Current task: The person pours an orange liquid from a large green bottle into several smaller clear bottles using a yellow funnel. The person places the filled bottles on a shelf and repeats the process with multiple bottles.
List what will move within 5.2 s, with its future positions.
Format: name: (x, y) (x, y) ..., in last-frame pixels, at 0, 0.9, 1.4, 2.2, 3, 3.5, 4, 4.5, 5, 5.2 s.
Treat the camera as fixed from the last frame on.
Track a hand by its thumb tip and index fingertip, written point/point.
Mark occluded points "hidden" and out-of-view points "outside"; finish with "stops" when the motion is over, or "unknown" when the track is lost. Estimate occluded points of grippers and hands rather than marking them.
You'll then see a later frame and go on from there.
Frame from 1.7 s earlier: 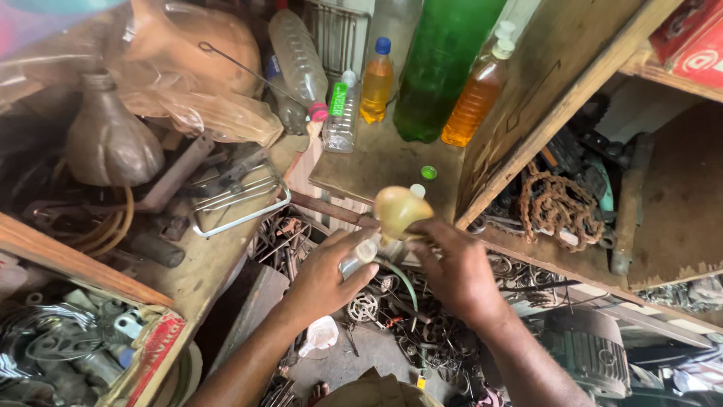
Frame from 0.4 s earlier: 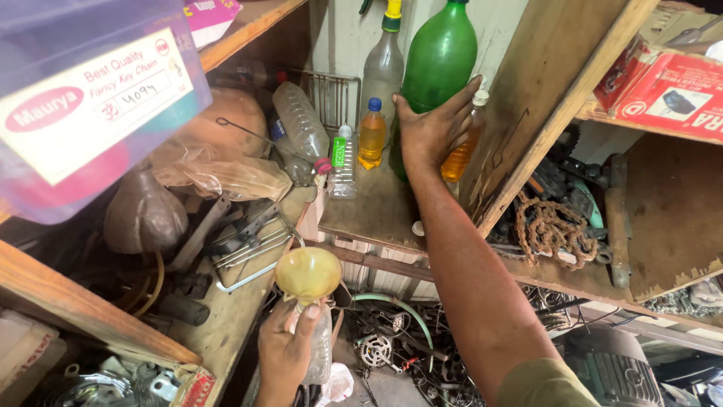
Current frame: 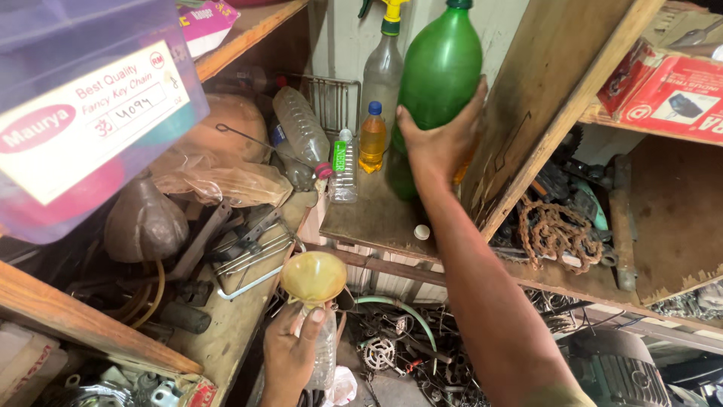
large green plastic bottle: (436, 90) (501, 302) (539, 293) (547, 297) (539, 297) (541, 297) (541, 297) (544, 296) (547, 296) (549, 296)
yellow funnel: (313, 278) (354, 261) (399, 277) (408, 291) stops
small clear bottle: (321, 350) (362, 333) (388, 341) (385, 340) (382, 330) (384, 337) stops
left hand: (318, 312)/(325, 302) (363, 300)/(370, 289) (398, 316)/(398, 290) (418, 340)/(400, 302) (417, 342)/(400, 311) (409, 337)/(396, 307) stops
right hand: (402, 116)/(485, 82) (508, 363)/(485, 226) (569, 355)/(520, 224) (593, 350)/(520, 234) (595, 353)/(517, 239) (596, 351)/(520, 239) (591, 349)/(519, 238) (593, 352)/(520, 236) stops

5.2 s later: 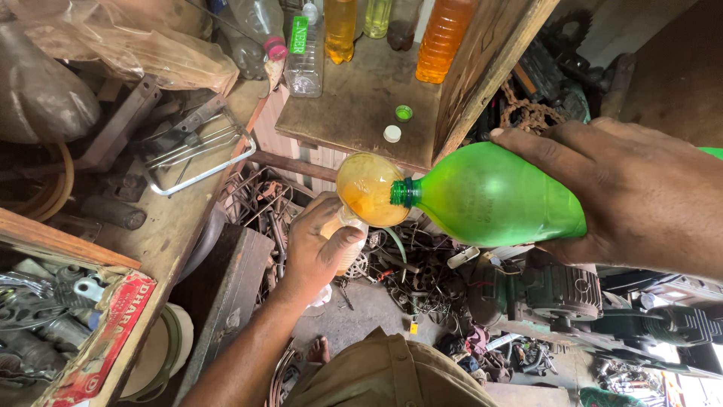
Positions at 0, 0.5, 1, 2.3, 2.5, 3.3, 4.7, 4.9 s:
large green plastic bottle: (516, 196) (514, 198) (516, 199) (516, 195) (516, 195) (518, 194) (501, 224) (503, 238)
yellow funnel: (371, 190) (366, 191) (368, 190) (368, 187) (369, 187) (371, 187) (359, 89) outside
small clear bottle: (343, 240) (342, 242) (343, 244) (344, 240) (344, 240) (346, 241) (345, 178) (347, 122)
left hand: (365, 234)/(359, 208) (361, 237)/(359, 208) (360, 238)/(359, 209) (360, 234)/(358, 202) (360, 232)/(359, 202) (362, 232)/(361, 204) (345, 141)/(352, 132) (349, 63)/(360, 63)
right hand: (552, 253)/(500, 130) (553, 254)/(498, 128) (557, 251)/(499, 126) (553, 248)/(501, 123) (555, 247)/(501, 122) (560, 250)/(505, 122) (483, 262)/(530, 174) (480, 272)/(533, 195)

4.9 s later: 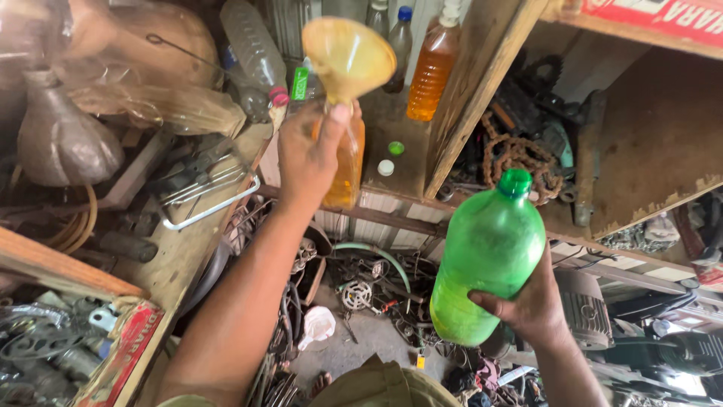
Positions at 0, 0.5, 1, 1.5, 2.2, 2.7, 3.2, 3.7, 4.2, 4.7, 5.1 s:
large green plastic bottle: (488, 262) (496, 285) (479, 279) (458, 217) (372, 28) (365, 43) stops
yellow funnel: (347, 59) (343, 18) (346, 17) (327, 12) (265, 76) (297, 88) (321, 86) (330, 77) (335, 86) (335, 143) (338, 152)
small clear bottle: (342, 161) (339, 117) (337, 107) (322, 109) (271, 168) (291, 171) (326, 169) (330, 171) (323, 175) (302, 175) (309, 173)
off-white bottle cap: (385, 167) (385, 167) (385, 167) (385, 167) (385, 167) (385, 167) (385, 167) (385, 167) (385, 167) (370, 166) (355, 165)
left hand: (342, 111)/(353, 109) (341, 61)/(345, 68) (371, 124)/(332, 78) (355, 125)/(317, 84) (309, 185)/(277, 144) (325, 189)/(296, 149) (355, 187)/(323, 147) (361, 191)/(325, 152) (354, 193)/(320, 155) (333, 193)/(300, 153) (338, 192)/(308, 155)
right hand: (474, 297)/(520, 222) (478, 311)/(532, 251) (462, 307)/(510, 247) (433, 255)/(497, 181) (344, 34)/outside (371, 23)/outside (344, 123)/(352, 90) (363, 119)/(369, 98) (367, 125)/(373, 109) (349, 146)/(344, 155) (373, 175)/(388, 165)

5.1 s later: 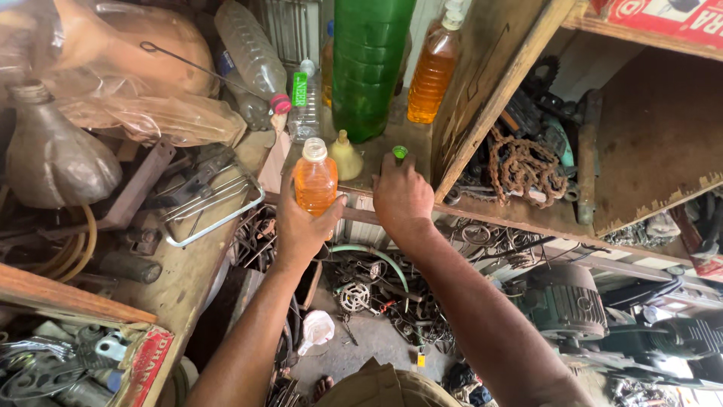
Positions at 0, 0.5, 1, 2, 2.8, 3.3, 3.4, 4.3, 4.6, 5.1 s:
small clear bottle: (315, 183) (335, 211) (350, 254) (425, 109) (457, 38) (444, 88) stops
clear bottle with green label: (303, 103) (303, 103) (303, 103) (307, 115) (318, 111) (274, 17) (266, 20) (348, 347) (352, 347) (338, 303)
off-white bottle cap: (363, 174) (345, 175) (388, 108) (456, 1) (460, 18) (458, 42) stops
white bottle cap: (307, 67) (307, 67) (307, 67) hidden hidden hidden hidden hidden (386, 272) (391, 222)
clear bottle with pink cap: (250, 52) (250, 52) (250, 52) (250, 52) (240, 43) (264, 61) (269, 65) (305, 93) stops
left hand: (345, 200)/(312, 164) (361, 229)/(322, 186) (373, 267)/(351, 227) (310, 48)/(309, 50) (317, 77)/(300, 48) outside outside (380, 317)/(369, 270) (346, 317)/(376, 293) (361, 275)/(356, 249)
right hand: (376, 181)/(391, 170) (353, 187)/(337, 163) (361, 239)/(374, 213) (439, 22)/(440, 25) (434, 81)/(454, 28) (388, 112)/(400, 87) (376, 119)/(387, 94) (369, 268)/(375, 261) (384, 286)/(375, 276) (368, 166)/(378, 145)

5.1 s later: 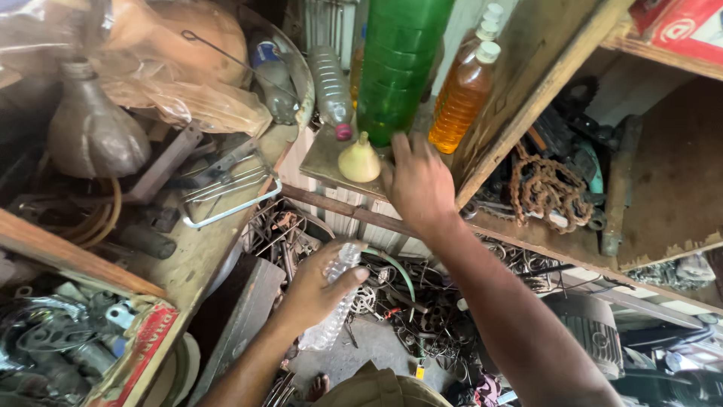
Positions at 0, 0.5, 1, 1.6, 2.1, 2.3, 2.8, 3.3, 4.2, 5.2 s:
large green plastic bottle: (401, 62) (401, 62) (401, 62) (401, 62) (409, 35) (426, 38) (474, 227) (514, 249) (563, 251) (572, 247)
yellow funnel: (359, 159) (356, 199) (387, 198) (314, 205) (285, 221) (283, 211) (316, 197) (378, 222) (394, 223) (400, 227)
clear bottle with green label: (333, 300) (333, 247) (363, 239) (304, 274) (283, 289) (281, 281) (317, 269) (360, 284) (364, 279) (366, 276)
white bottle cap: (402, 225) (412, 183) stops
left hand: (364, 275)/(363, 249) (360, 252)/(347, 217) (384, 244)/(377, 210) (318, 237)/(313, 219) (292, 256)/(294, 241) (291, 245)/(294, 228) (327, 235)/(332, 220) (378, 261)/(388, 247) (384, 262)/(392, 236) (389, 272)/(394, 243)
right hand: (384, 168)/(397, 149) (371, 222)/(388, 176) (393, 230)/(401, 218) (382, 90)/(468, 37) (376, 53)/(459, 20) (387, 49)/(477, 2) (460, 294)/(522, 161) (528, 322)/(549, 198) (577, 305)/(575, 196) (587, 304)/(573, 198)

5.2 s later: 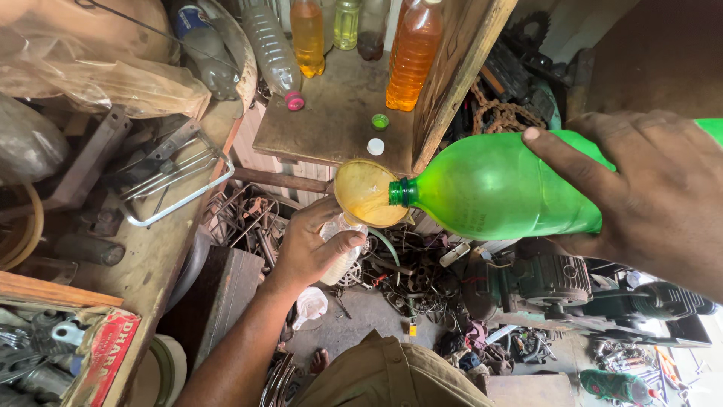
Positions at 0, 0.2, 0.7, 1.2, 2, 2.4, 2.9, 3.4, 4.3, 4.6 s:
left hand: (363, 240)/(364, 211) (367, 237)/(367, 210) (369, 237)/(369, 207) (370, 236)/(368, 204) (346, 232)/(365, 197) (344, 231)/(365, 203) (340, 229)/(362, 204) (340, 232)/(363, 205) (335, 223)/(360, 205) (335, 221)/(357, 208)

